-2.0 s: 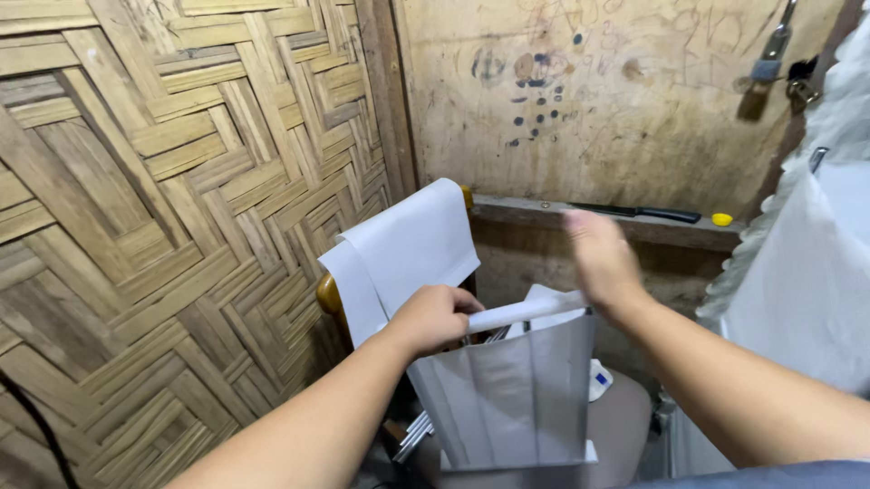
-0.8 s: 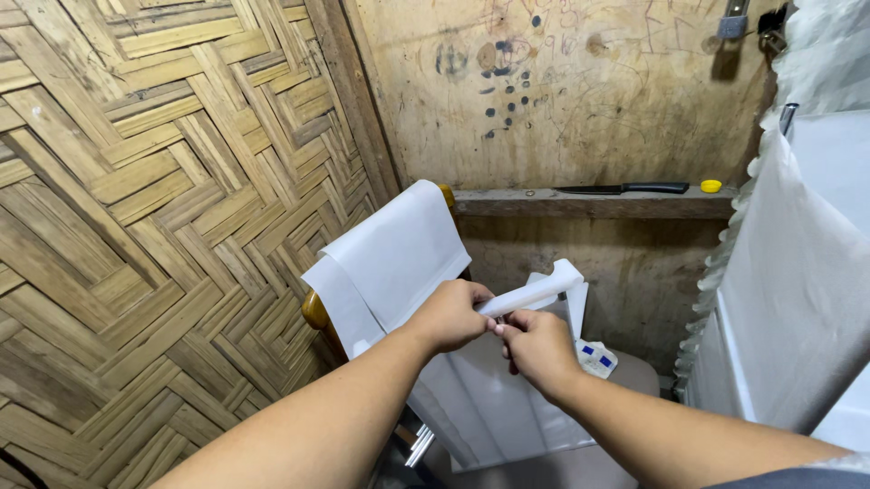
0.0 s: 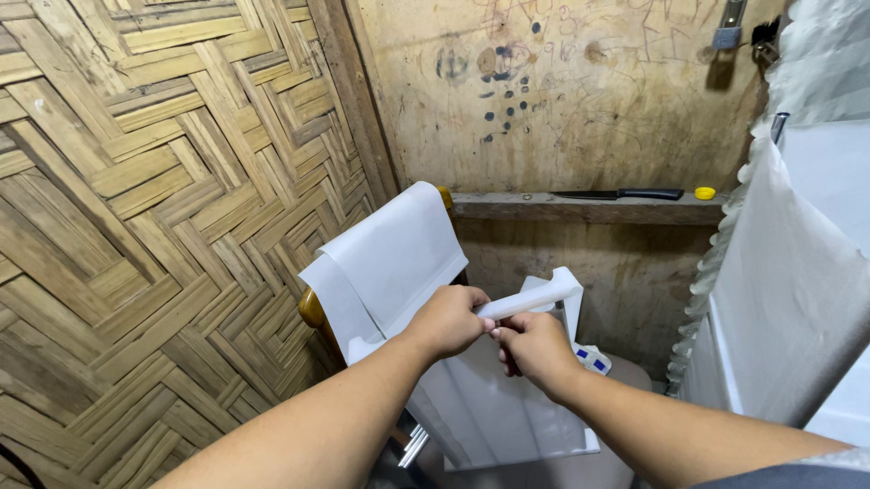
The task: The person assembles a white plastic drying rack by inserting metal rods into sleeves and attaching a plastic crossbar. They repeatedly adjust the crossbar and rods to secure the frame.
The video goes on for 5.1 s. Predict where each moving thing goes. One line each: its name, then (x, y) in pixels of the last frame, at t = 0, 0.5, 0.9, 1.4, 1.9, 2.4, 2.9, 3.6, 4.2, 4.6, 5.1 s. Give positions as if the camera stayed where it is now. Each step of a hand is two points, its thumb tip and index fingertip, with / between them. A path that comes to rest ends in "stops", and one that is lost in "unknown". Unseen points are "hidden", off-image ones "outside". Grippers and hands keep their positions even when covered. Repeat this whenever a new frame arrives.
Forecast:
white rack panel with plastic crossbar, rods and fabric: (506, 384) (505, 388) (507, 386) (498, 384) (495, 387) (494, 383) (481, 387) (493, 391) (514, 385) stops
left hand: (492, 325)/(489, 312) (497, 326)/(492, 313) (495, 316)/(497, 305) (421, 303)/(423, 308) (427, 312)/(422, 329) (401, 301)/(411, 293) (377, 321)/(361, 312) (440, 353)/(445, 362) (462, 337)/(459, 330) (459, 339)/(462, 337) (454, 334)/(464, 331)
right hand: (491, 327)/(488, 339) (496, 325)/(494, 342) (518, 262)/(513, 262) (460, 287)/(461, 260) (516, 248)/(527, 222) (477, 188)/(492, 216) (385, 302)/(393, 288) (446, 327)/(459, 338) (459, 325)/(466, 333) stops

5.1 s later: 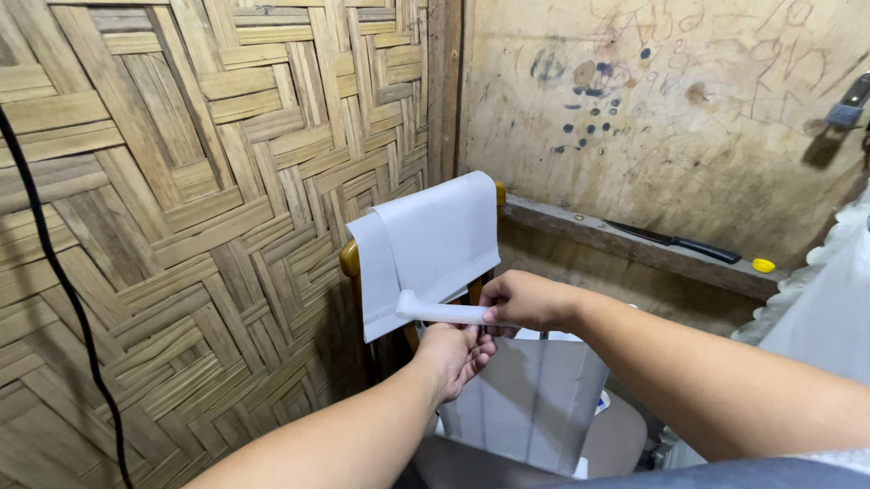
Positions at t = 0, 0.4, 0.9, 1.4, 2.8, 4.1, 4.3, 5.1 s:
white rack panel with plastic crossbar, rods and fabric: (518, 388) (515, 386) (512, 379) (510, 378) (511, 380) (497, 375) (502, 378) (512, 380)
left hand: (474, 324)/(485, 324) (477, 322)/(487, 322) (481, 320)/(491, 329) (481, 315)/(484, 319) (480, 323)/(486, 317) (430, 255)/(401, 214) (449, 274)/(436, 232) (475, 322)/(485, 322)
right hand: (485, 318)/(487, 323) (483, 318)/(486, 321) (490, 317)/(487, 321) (493, 323)/(490, 309) (495, 319)/(485, 315) (493, 320)/(480, 307) (492, 327)/(482, 318) (479, 307)/(483, 320)

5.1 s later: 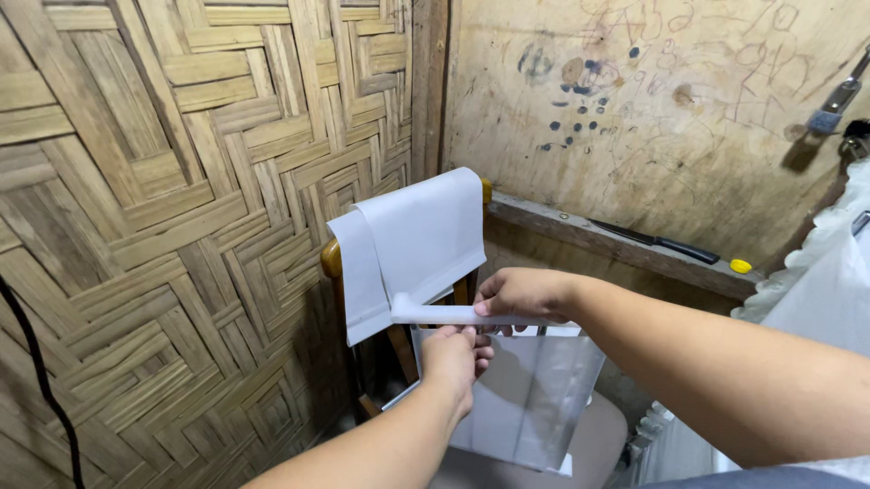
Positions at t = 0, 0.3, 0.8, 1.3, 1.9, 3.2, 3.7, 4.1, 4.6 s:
white rack panel with plastic crossbar, rods and fabric: (510, 386) (513, 389) (513, 385) (514, 387) (506, 385) (508, 375) (515, 382) (504, 383) (507, 351)
left hand: (471, 326)/(482, 326) (471, 328)/(483, 329) (475, 321)/(483, 323) (480, 328)/(489, 333) (413, 289)/(399, 287) (451, 281)/(438, 256) (450, 289)/(440, 263) (461, 286)/(447, 270) (463, 272)/(450, 258)
right hand: (477, 311)/(481, 325) (480, 316)/(485, 324) (487, 308)/(512, 313) (489, 305)/(512, 308) (478, 207)/(496, 212) (517, 240)/(534, 215) (556, 258)/(573, 233) (524, 287)/(536, 255) (604, 268)/(653, 251)

